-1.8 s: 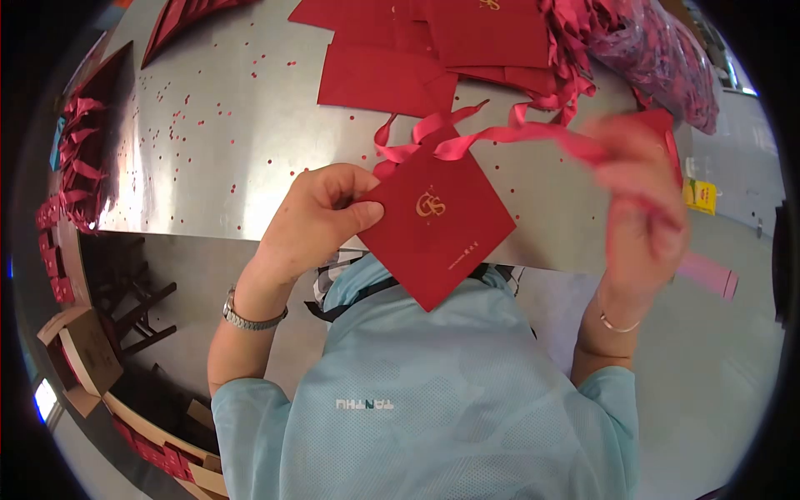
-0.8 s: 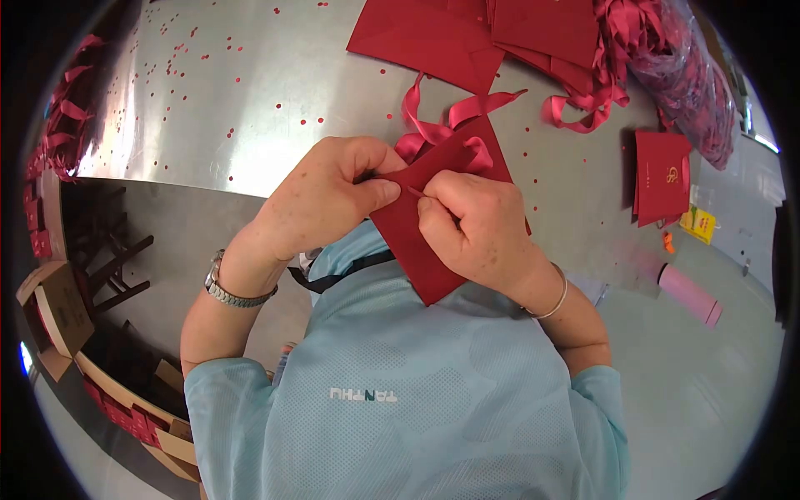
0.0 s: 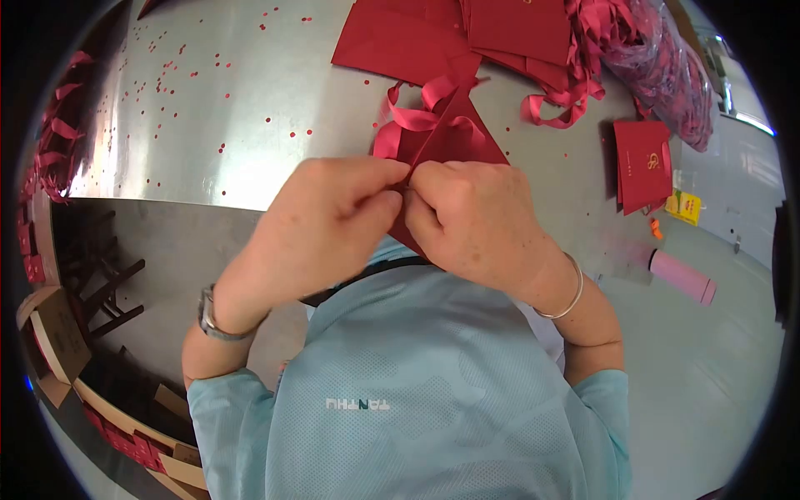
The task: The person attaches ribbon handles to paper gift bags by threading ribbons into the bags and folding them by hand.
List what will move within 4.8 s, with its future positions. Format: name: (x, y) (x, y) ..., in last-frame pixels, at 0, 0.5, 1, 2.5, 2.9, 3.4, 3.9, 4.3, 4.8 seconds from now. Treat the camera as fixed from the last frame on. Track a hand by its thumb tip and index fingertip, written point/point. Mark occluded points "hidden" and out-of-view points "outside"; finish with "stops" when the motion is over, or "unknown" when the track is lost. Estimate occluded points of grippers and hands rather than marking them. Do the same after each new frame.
red paper gift bag: (444, 169) (452, 176) (442, 173) (428, 176) (441, 176) (641, 177) (636, 163) (664, 149) (661, 156)
pink ribbon: (460, 140) (470, 154) (492, 188) (403, 145) (448, 150) (687, 171) (667, 167) (687, 153) (683, 153)
stack of red gift bags with ribbon handles: (642, 165) (642, 165) (642, 165) (642, 165) (642, 165) (642, 165) (642, 165) (665, 156) (660, 159)
left hand: (380, 193)/(395, 185) (380, 206)/(395, 198) (353, 175)/(367, 166) (315, 83)/(316, 65) (351, 196)/(335, 189) (616, 205)/(598, 86) (498, 172)/(501, 130) (452, 151)/(459, 126) (455, 122)/(475, 103)
right hand: (417, 199)/(438, 207) (404, 223)/(428, 223) (481, 252)/(477, 241) (452, 227)/(467, 164) (451, 232)/(477, 173) (635, 204)/(633, 202) (605, 178)/(637, 168) (641, 158)/(661, 153) (629, 131)/(653, 114)

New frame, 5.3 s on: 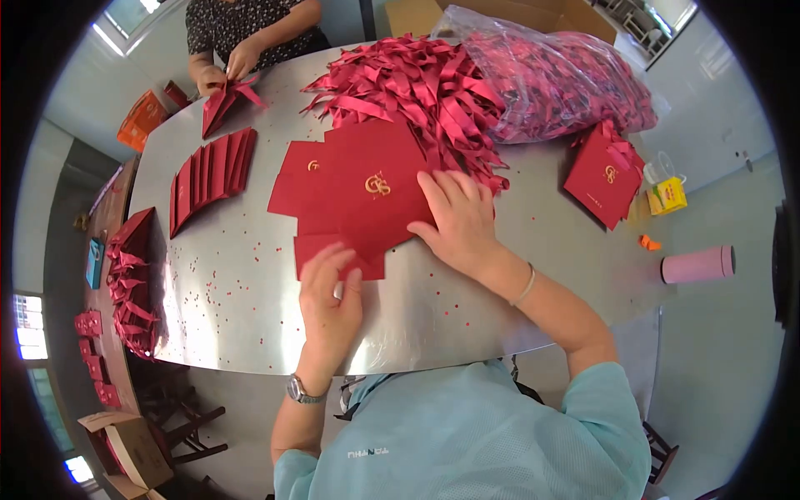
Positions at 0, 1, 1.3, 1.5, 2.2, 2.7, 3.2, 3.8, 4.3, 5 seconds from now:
red paper gift bag: (375, 185) (333, 211) (402, 333) (410, 336) (405, 368) (403, 383) (397, 353) (385, 350) (384, 352) (376, 366)
pink ribbon: (473, 237) (465, 249) (475, 257) (464, 257) (429, 277) (438, 260) (440, 262) (442, 276) (436, 270) (429, 282)
left hand: (354, 273)/(351, 255) (282, 224)/(269, 218) (370, 321)/(362, 315) (380, 322)/(371, 315) (384, 364)/(387, 360) (399, 379)/(397, 366) (391, 327)/(391, 312) (376, 328)/(380, 322) (371, 331)/(376, 320) (369, 337)/(378, 333)
right hand: (416, 227)/(424, 175) (482, 269)/(474, 245) (502, 275)/(490, 258) (488, 271)/(474, 264) (431, 348)/(427, 347) (433, 293)/(432, 300) (441, 248)/(426, 251) (391, 327)/(401, 324) (387, 323)/(402, 323) (381, 351)/(394, 338)

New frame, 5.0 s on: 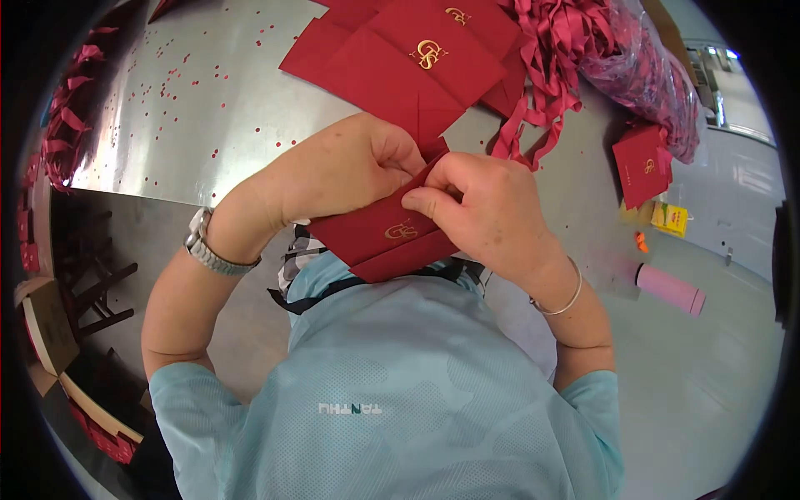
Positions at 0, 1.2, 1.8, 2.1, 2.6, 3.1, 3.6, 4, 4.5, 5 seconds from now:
red paper gift bag: (390, 225) (398, 208) (402, 202) (423, 206) (418, 211) (416, 210) (410, 207) (407, 209) (395, 212) (406, 206)
pink ribbon: (506, 144) (429, 174) (489, 186) (509, 225) (432, 181) (431, 182) (429, 171) (428, 168) (423, 174) (424, 213)
left hand: (402, 179)/(414, 178) (349, 173)/(352, 146) (348, 179)/(362, 154) (369, 192)/(386, 172) (348, 212)/(381, 178) (348, 210)/(379, 181) (351, 205)/(380, 181) (349, 202)/(377, 183) (340, 195)/(362, 195) (343, 194)/(349, 191)
right hand: (414, 203)/(438, 192) (451, 197)/(453, 172) (576, 242)/(571, 202) (588, 346)/(579, 306) (389, 215)/(395, 211) (385, 221)/(394, 219) (377, 205)/(396, 215) (375, 204)/(390, 210) (358, 219)/(388, 222) (447, 217)/(463, 175)

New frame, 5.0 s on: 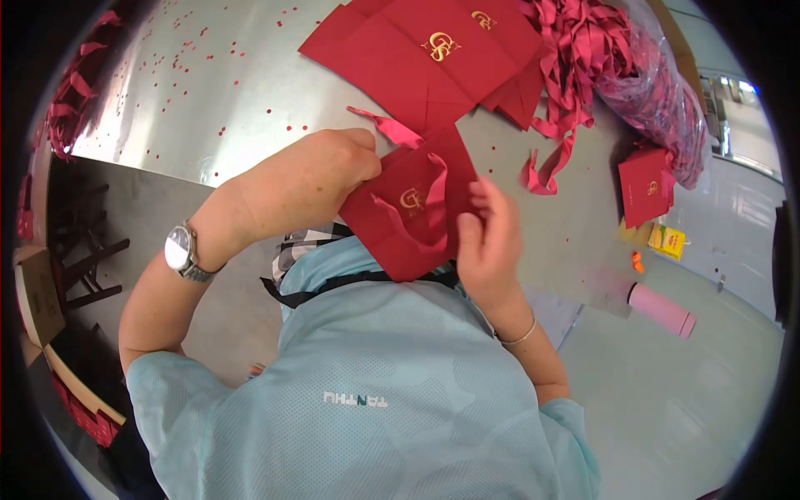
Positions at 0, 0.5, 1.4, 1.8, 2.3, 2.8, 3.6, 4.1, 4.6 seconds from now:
red paper gift bag: (415, 204) (409, 202) (405, 203) (417, 204) (427, 217) (465, 169) (437, 196) (409, 210) (405, 210)
pink ribbon: (434, 212) (404, 178) (387, 167) (398, 163) (355, 87) (450, 77) (442, 81) (428, 94) (431, 95)
pink ribbon: (550, 169) (550, 169) (550, 169) (550, 169) (575, 150) (585, 149) (554, 157) (532, 146) (520, 139)
left hand: (353, 185)/(359, 183) (282, 68)/(297, 59) (346, 72)/(342, 71) (369, 169)/(381, 149) (418, 156)/(433, 152) (365, 215)/(387, 208) (436, 160)/(441, 139) (408, 170)/(421, 167) (413, 176)/(423, 172)
right hand: (454, 219)/(475, 179) (444, 220)/(449, 187) (444, 218)/(443, 189) (446, 221)/(445, 194) (533, 164)/(542, 163) (570, 185)/(578, 173) (473, 185)/(473, 171) (450, 178)/(451, 168) (440, 179)/(441, 177)

